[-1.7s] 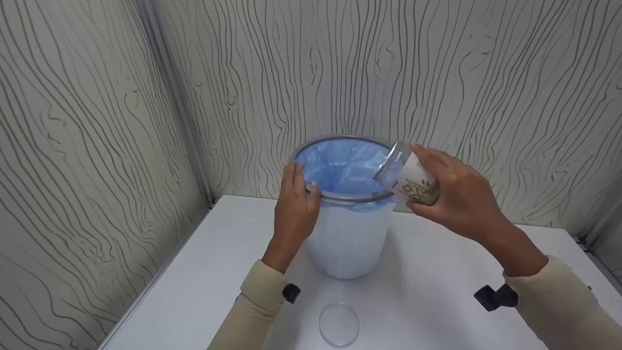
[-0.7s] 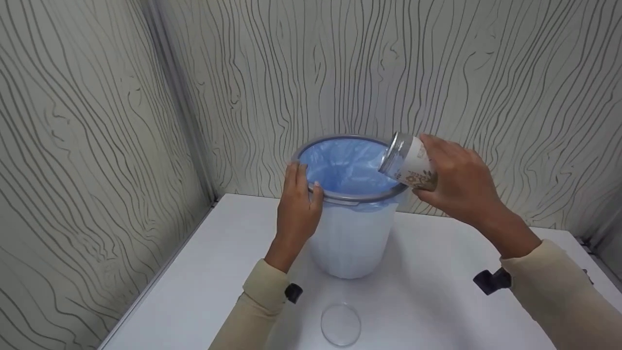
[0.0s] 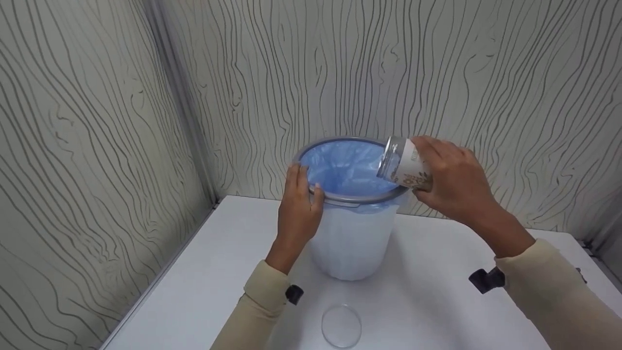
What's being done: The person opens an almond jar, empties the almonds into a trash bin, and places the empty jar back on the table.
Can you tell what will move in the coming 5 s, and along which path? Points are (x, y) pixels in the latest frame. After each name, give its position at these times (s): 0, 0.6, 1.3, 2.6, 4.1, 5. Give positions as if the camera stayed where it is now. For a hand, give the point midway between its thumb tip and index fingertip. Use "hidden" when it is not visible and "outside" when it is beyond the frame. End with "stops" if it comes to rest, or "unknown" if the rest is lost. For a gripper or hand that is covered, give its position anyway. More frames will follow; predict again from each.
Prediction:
clear almond jar with white label: (408, 163) (406, 164) (405, 165) (402, 165) (396, 165) (393, 165)

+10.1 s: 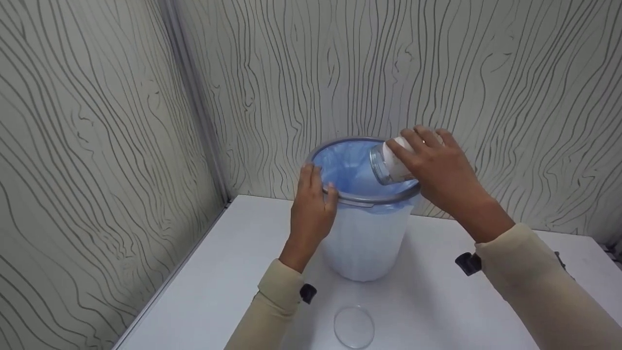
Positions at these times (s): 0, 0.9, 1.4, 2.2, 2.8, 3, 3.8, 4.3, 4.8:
clear almond jar with white label: (396, 160) (401, 159) (403, 159) (406, 159) (410, 158) (412, 158) (417, 158) (422, 156) (426, 156)
right hand: (414, 166) (416, 167) (419, 168) (422, 168) (429, 166) (430, 165) (437, 166) (440, 167) (443, 167)

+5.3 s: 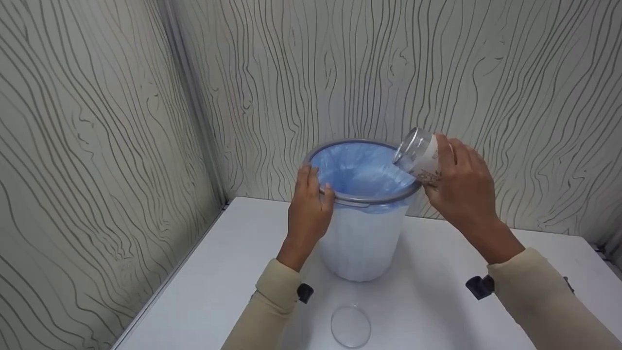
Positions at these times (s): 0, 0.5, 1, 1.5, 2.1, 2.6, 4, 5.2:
clear almond jar with white label: (422, 157) (425, 158) (429, 162) (434, 165) (437, 170) (438, 174) (443, 187) (441, 193)
right hand: (440, 168) (444, 171) (448, 175) (450, 179) (453, 184) (453, 188) (458, 201) (456, 208)

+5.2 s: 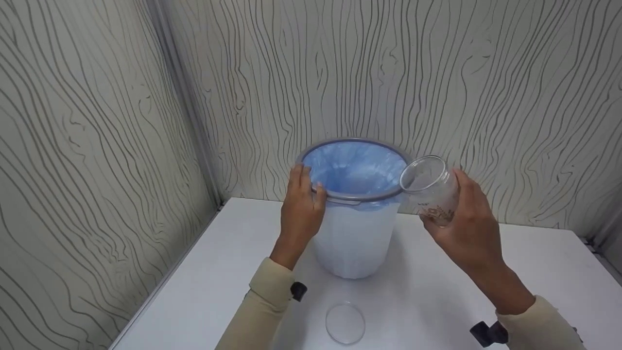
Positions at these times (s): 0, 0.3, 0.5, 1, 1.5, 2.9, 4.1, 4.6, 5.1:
clear almond jar with white label: (431, 190) (430, 192) (430, 194) (429, 199) (429, 203) (429, 221) (424, 236) (419, 244) (420, 249)
right hand: (445, 204) (445, 205) (445, 208) (444, 214) (444, 218) (441, 234) (435, 248) (430, 257) (431, 262)

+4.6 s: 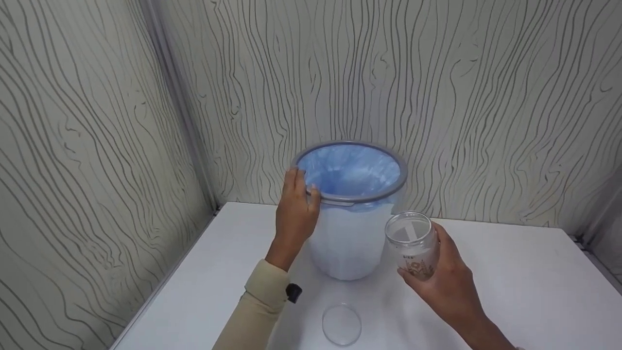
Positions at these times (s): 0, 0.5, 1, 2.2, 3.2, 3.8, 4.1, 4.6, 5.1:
clear almond jar with white label: (412, 244) (413, 249) (413, 253) (415, 264) (417, 272) (417, 279) (417, 280) (416, 284) (417, 287)
right hand: (423, 256) (424, 260) (423, 266) (423, 276) (423, 282) (423, 288) (423, 291) (423, 293) (423, 297)

